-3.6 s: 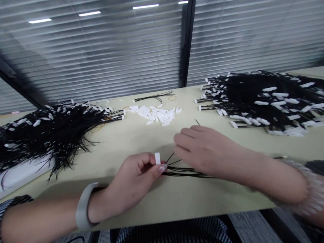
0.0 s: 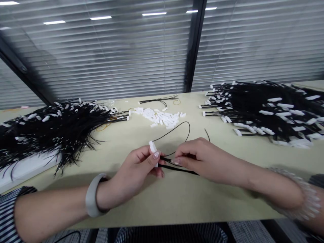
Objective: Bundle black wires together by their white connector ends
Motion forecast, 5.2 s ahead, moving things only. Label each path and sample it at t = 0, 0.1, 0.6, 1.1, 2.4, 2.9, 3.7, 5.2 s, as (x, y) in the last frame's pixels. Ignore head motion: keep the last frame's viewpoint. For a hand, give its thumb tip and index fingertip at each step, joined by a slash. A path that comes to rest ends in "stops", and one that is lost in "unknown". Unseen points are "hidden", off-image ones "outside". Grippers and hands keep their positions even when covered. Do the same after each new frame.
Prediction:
black wire harness with white connectors: (172, 163) (171, 162) (172, 165) (174, 166) (186, 159) (186, 157) (184, 159) (180, 171)
left hand: (163, 153)/(163, 158) (162, 152)/(163, 158) (165, 161)/(166, 166) (167, 159)/(167, 166) (166, 154)/(164, 162) (166, 153)/(165, 161) (162, 149)/(161, 157) (170, 164)/(167, 176)
right hand: (176, 159)/(180, 169) (176, 157)/(180, 166) (174, 160)/(180, 168) (172, 159)/(186, 170) (230, 114)/(238, 124) (232, 113)/(233, 119) (206, 124)/(199, 128) (178, 151)/(179, 160)

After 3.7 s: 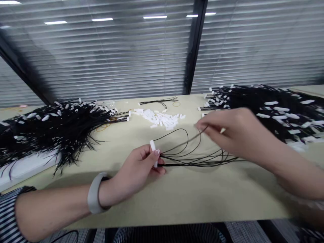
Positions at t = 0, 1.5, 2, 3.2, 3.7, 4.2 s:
black wire harness with white connectors: (183, 160) (180, 171) (179, 171) (184, 167) (185, 163) (182, 156)
left hand: (163, 150)/(161, 158) (170, 165)/(166, 177) (170, 165)/(168, 176) (170, 159)/(167, 168) (165, 154)/(163, 161) (160, 149)/(164, 153)
right hand: (205, 126)/(199, 130) (178, 152)/(179, 161) (180, 155)/(185, 165) (180, 149)/(184, 145) (188, 131)/(189, 130) (198, 142)/(198, 147)

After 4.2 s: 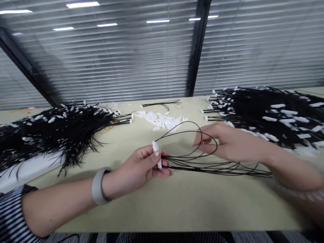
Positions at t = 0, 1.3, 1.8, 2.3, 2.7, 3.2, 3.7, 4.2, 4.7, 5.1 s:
black wire harness with white connectors: (184, 160) (189, 171) (190, 169) (195, 163) (188, 174) (187, 179) (187, 184) (187, 187) (187, 178) (184, 177)
left hand: (162, 152)/(166, 157) (161, 156)/(167, 162) (161, 158)/(164, 161) (161, 150)/(163, 154) (170, 162)/(172, 166) (172, 167)/(174, 174) (175, 169)/(172, 179) (177, 172)/(172, 184) (172, 163)/(172, 167) (171, 154)/(170, 167)
right hand: (201, 146)/(201, 151) (195, 165)/(203, 176) (196, 137)/(202, 143) (307, 84)/(322, 36) (186, 151)/(182, 158) (180, 153)/(177, 158) (183, 158)/(180, 161) (178, 161)/(181, 167) (183, 149)/(180, 153) (182, 150)/(178, 152)

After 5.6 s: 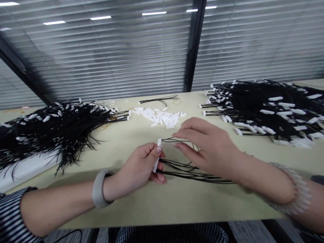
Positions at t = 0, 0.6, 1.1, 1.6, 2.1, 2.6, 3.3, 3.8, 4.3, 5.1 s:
black wire harness with white connectors: (180, 167) (171, 159) (172, 156) (178, 158) (180, 170) (180, 170) (181, 176) (174, 158) (169, 158) (171, 152)
left hand: (163, 146)/(164, 157) (155, 141)/(157, 154) (153, 139)/(156, 152) (154, 139)/(156, 152) (162, 148)/(162, 162) (162, 149)/(162, 164) (167, 155)/(165, 169) (155, 141)/(159, 154) (154, 140)/(157, 154) (150, 138)/(153, 149)
right hand: (181, 145)/(180, 146) (185, 161)/(192, 166) (192, 152)/(196, 159) (283, 82)/(255, 78) (182, 142)/(179, 145) (183, 145)/(183, 152) (183, 147)/(180, 154) (186, 152)/(197, 158) (183, 161)/(187, 170) (187, 154)/(192, 166)

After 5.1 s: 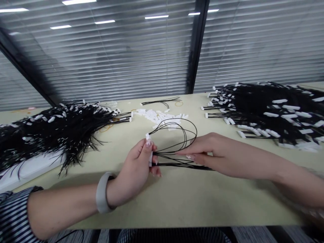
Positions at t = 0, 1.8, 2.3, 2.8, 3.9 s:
black wire harness with white connectors: (174, 154) (177, 151) (178, 153) (181, 159) (183, 173)
left hand: (152, 140)/(156, 151) (149, 138)/(153, 148) (152, 139)/(156, 151) (156, 141)/(160, 154) (165, 153)/(166, 167)
right hand: (189, 156)/(194, 168) (231, 108)/(236, 116) (258, 98)/(246, 82) (226, 134)/(223, 83) (184, 147)/(180, 150)

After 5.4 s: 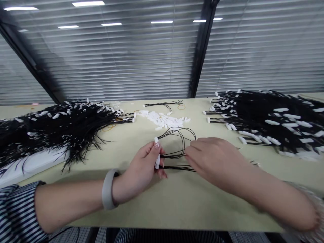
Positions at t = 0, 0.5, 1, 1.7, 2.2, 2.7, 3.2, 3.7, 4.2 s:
black wire harness with white connectors: (176, 155) (185, 160) (187, 169) (186, 175) (187, 177) (187, 181) (185, 169) (178, 153) (181, 161)
left hand: (161, 142)/(163, 155) (162, 143)/(165, 156) (170, 152)/(170, 166) (174, 161)/(171, 174) (176, 164)/(172, 176) (178, 167)/(173, 180) (168, 150)/(168, 163) (155, 140)/(159, 152) (162, 142)/(164, 152)
right hand: (193, 154)/(197, 160) (248, 105)/(244, 83) (208, 143)/(203, 143) (185, 149)/(192, 160) (186, 147)/(195, 160) (184, 152)/(192, 164) (188, 146)/(185, 143) (193, 153)/(191, 162) (182, 176)/(186, 187)

